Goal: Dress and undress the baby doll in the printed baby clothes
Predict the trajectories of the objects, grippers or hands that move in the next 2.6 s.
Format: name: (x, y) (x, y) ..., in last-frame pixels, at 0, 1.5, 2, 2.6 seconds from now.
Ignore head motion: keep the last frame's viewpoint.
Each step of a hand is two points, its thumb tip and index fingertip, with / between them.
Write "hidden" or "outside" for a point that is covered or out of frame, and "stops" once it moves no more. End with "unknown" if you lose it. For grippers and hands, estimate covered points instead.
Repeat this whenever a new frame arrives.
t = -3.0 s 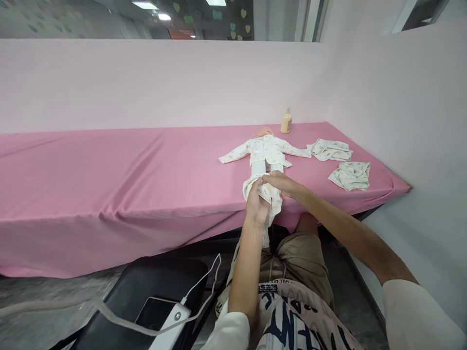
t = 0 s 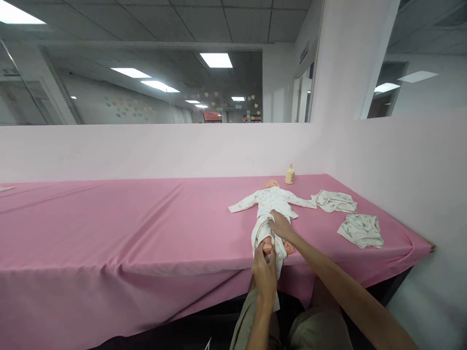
white printed baby pants: (269, 241) (273, 245) (284, 250) (281, 252)
left hand: (271, 249)/(265, 241) (267, 247)/(261, 239) (270, 226)/(265, 220) (279, 220)/(270, 227)
right hand: (272, 221)/(269, 219) (278, 224)/(287, 231) (269, 216)/(280, 222) (285, 230)/(284, 225)

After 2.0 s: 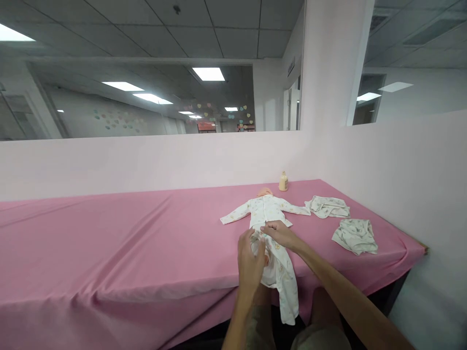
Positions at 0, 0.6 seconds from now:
left hand: (261, 239)/(256, 232) (271, 231)/(262, 239)
right hand: (261, 228)/(273, 233) (278, 242)/(277, 236)

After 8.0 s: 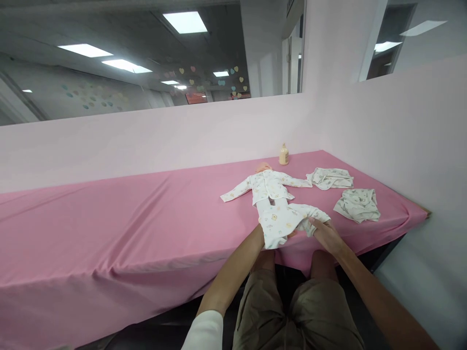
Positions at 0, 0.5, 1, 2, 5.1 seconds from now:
white printed baby pants: (287, 221) (289, 221) (291, 223) (295, 233) (289, 229)
right hand: (308, 217)/(304, 213) (314, 204)/(301, 206) (317, 213)/(313, 209) (294, 220)/(294, 218) (300, 213)/(301, 219)

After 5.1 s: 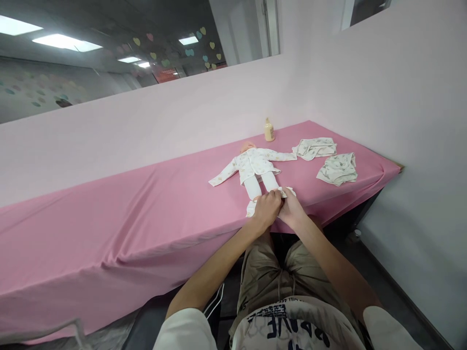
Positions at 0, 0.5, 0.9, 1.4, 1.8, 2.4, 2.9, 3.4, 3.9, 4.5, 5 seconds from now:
left hand: (276, 199)/(277, 198) (273, 191)/(274, 197) (272, 194)/(274, 195) (277, 203)/(276, 194) (272, 193)/(273, 184) (270, 191)/(270, 185) (249, 207)/(253, 206) (247, 194)/(244, 197) (244, 197)/(247, 194) (250, 198)/(250, 201) (239, 185)/(239, 188)
right hand: (280, 186)/(281, 191) (274, 192)/(278, 192) (274, 194)/(275, 193) (276, 196)/(277, 198) (275, 197)/(275, 198) (278, 199)/(281, 181) (284, 186)/(279, 184) (279, 183)/(279, 185) (275, 180)/(276, 181) (270, 170)/(270, 173) (252, 187)/(256, 182)

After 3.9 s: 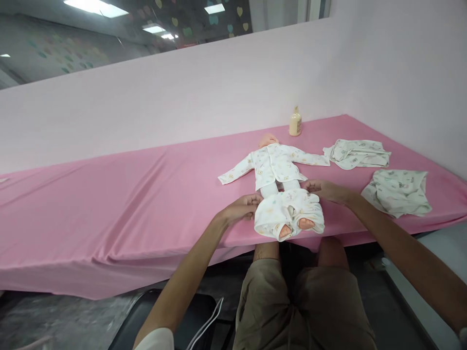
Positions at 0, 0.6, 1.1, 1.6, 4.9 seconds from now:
left hand: (261, 212)/(265, 206) (270, 216)/(268, 219) (256, 192)/(255, 195) (257, 157)/(264, 159) unknown
right hand: (305, 196)/(304, 195) (299, 180)/(298, 182) (273, 199)/(279, 193) (279, 208)/(284, 201) (294, 162)/(293, 164)

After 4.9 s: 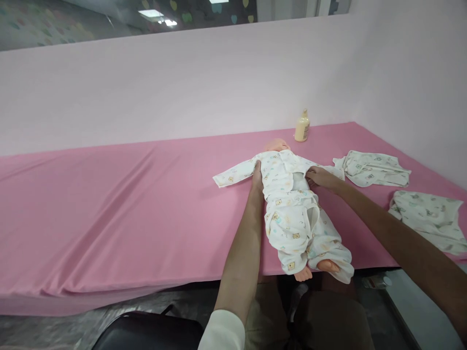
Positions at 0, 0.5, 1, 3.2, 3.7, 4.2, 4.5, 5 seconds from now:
white printed baby pants: (303, 231) (303, 231) (303, 231) (302, 230) (300, 225) (302, 227) (302, 227) (305, 222)
right hand: (305, 174)/(303, 177) (267, 170)/(269, 175) (272, 153)/(277, 151) (268, 185)/(270, 189) (277, 171)/(281, 176) (318, 203)/(313, 203) (316, 200)/(316, 201) (312, 189)/(316, 190)

